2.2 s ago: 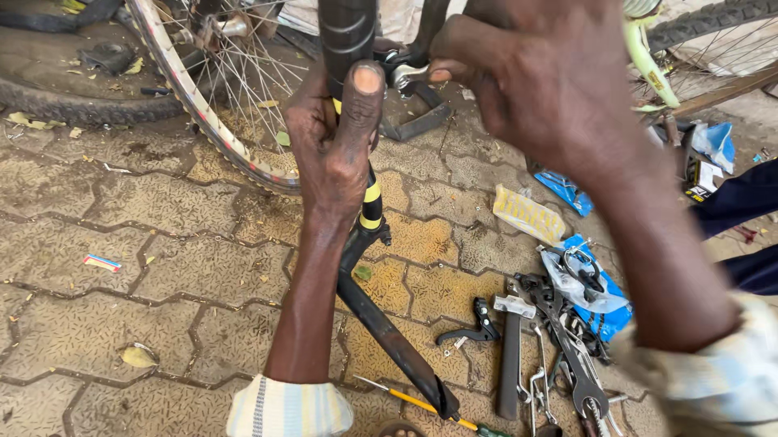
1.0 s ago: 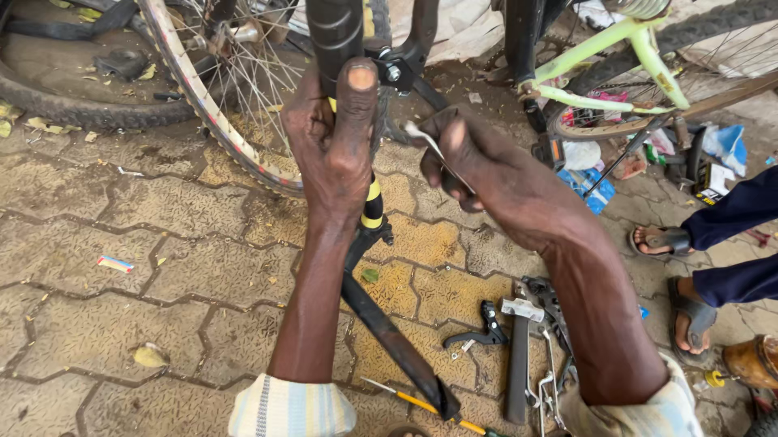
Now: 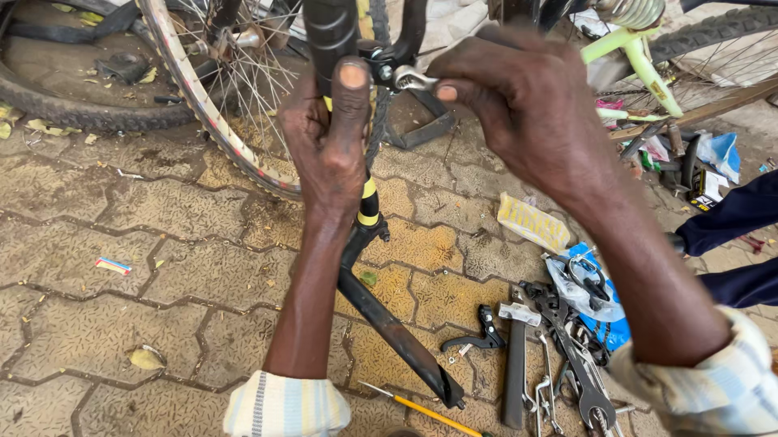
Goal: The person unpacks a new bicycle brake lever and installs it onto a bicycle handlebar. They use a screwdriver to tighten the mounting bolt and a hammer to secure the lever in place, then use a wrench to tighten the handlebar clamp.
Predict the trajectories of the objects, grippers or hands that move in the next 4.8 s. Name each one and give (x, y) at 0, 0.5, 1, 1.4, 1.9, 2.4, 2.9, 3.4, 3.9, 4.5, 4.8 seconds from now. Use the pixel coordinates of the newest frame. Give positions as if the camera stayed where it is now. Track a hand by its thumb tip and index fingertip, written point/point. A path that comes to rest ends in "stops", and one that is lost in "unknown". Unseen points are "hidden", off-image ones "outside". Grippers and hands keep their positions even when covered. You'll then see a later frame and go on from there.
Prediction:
silver ring wrench: (438, 83) (420, 68) (441, 63) (423, 90) (412, 125) (419, 106) (431, 93) (431, 71) (415, 81) (412, 89) (390, 105)
left hand: (355, 86)/(365, 85) (363, 88)/(374, 80) (363, 89)/(369, 83) (359, 92)/(367, 94) (374, 93)/(379, 86) (380, 94)/(384, 85) (382, 95)/(384, 81) (379, 99)/(381, 83) (384, 96)/(385, 75) (369, 92)/(370, 75) (361, 94)/(368, 82)
right hand: (438, 77)/(428, 73) (424, 86)/(414, 95) (456, 82)/(445, 75) (447, 106)/(443, 99) (419, 141)/(414, 135) (419, 110)/(410, 117) (415, 68)/(415, 78) (458, 50)/(462, 47) (467, 84)/(450, 77) (411, 73)/(408, 97) (401, 113)/(384, 133)

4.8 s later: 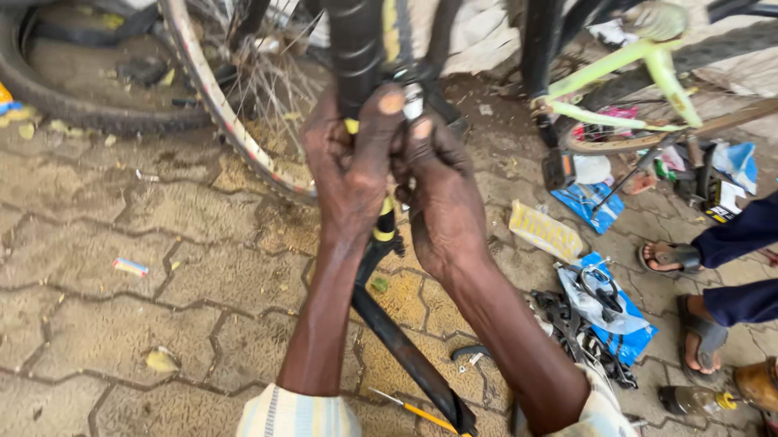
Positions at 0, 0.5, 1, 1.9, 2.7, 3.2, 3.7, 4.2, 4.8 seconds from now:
black and yellow striped handlebar with brake lever: (383, 228) (390, 219) (393, 223) (389, 230) (390, 228) (397, 231) (393, 235) (463, 252) (364, 261)
silver ring wrench: (415, 112) (446, 88) (460, 78) (421, 114) (434, 93) (460, 88) (412, 131) (531, 220) (483, 307)
left hand: (388, 101)/(393, 89) (374, 94)/(395, 91) (397, 93)/(403, 66) (397, 93)/(399, 83) (376, 100)/(391, 81) (375, 112)/(387, 99) (381, 113)/(379, 95) (468, 238)/(465, 224) (408, 274)/(379, 275)
right hand: (425, 120)/(407, 140) (469, 83)/(461, 75) (514, 66)/(517, 62) (422, 128)/(403, 131) (467, 78)/(457, 80) (438, 114)/(462, 95) (404, 128)/(394, 154) (543, 174)/(522, 173) (472, 325)/(472, 301)

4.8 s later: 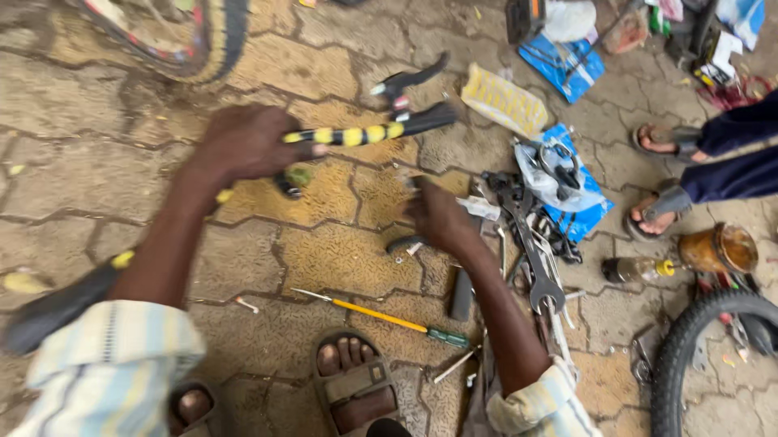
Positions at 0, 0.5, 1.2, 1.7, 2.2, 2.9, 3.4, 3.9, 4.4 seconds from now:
black and yellow striped handlebar with brake lever: (261, 143) (240, 164) (238, 118) (237, 113) (242, 108) (239, 98) (231, 99) (238, 103) (225, 103)
silver ring wrench: (411, 188) (392, 209) stops
smaller silver ring wrench: hidden hidden hidden hidden hidden hidden (523, 243) (424, 221) (384, 233)
left hand: (320, 156)/(288, 159) (287, 157)/(270, 172) (277, 108)/(250, 134) (322, 143)/(275, 123) (292, 116)/(277, 112) (284, 105)/(267, 101) (276, 109)/(263, 107) (283, 110)/(266, 106) (269, 110)/(256, 109)
right hand: (405, 208)/(406, 182) (520, 259)/(552, 251) (502, 294)/(526, 279) (484, 303)/(497, 298) (474, 289)/(484, 279) (484, 273)/(510, 263) (524, 255)/(520, 255) (430, 262)/(441, 236) (483, 261)/(479, 254)

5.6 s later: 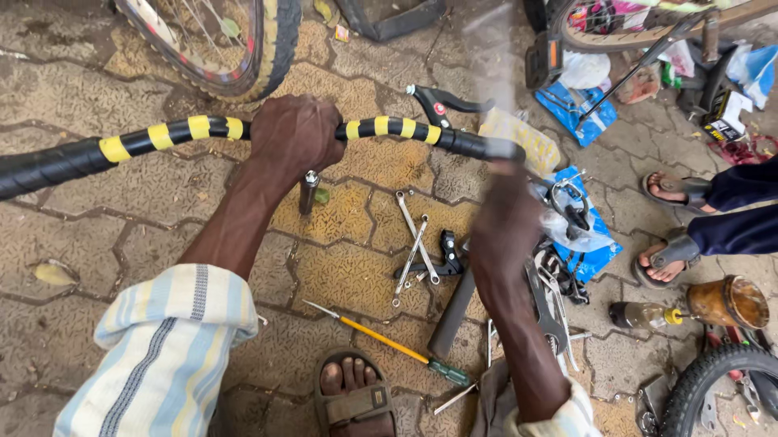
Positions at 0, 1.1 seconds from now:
long flat metal blade: (496, 103) (539, 173)
right hand: (505, 156)/(495, 145) (525, 228)/(513, 225)

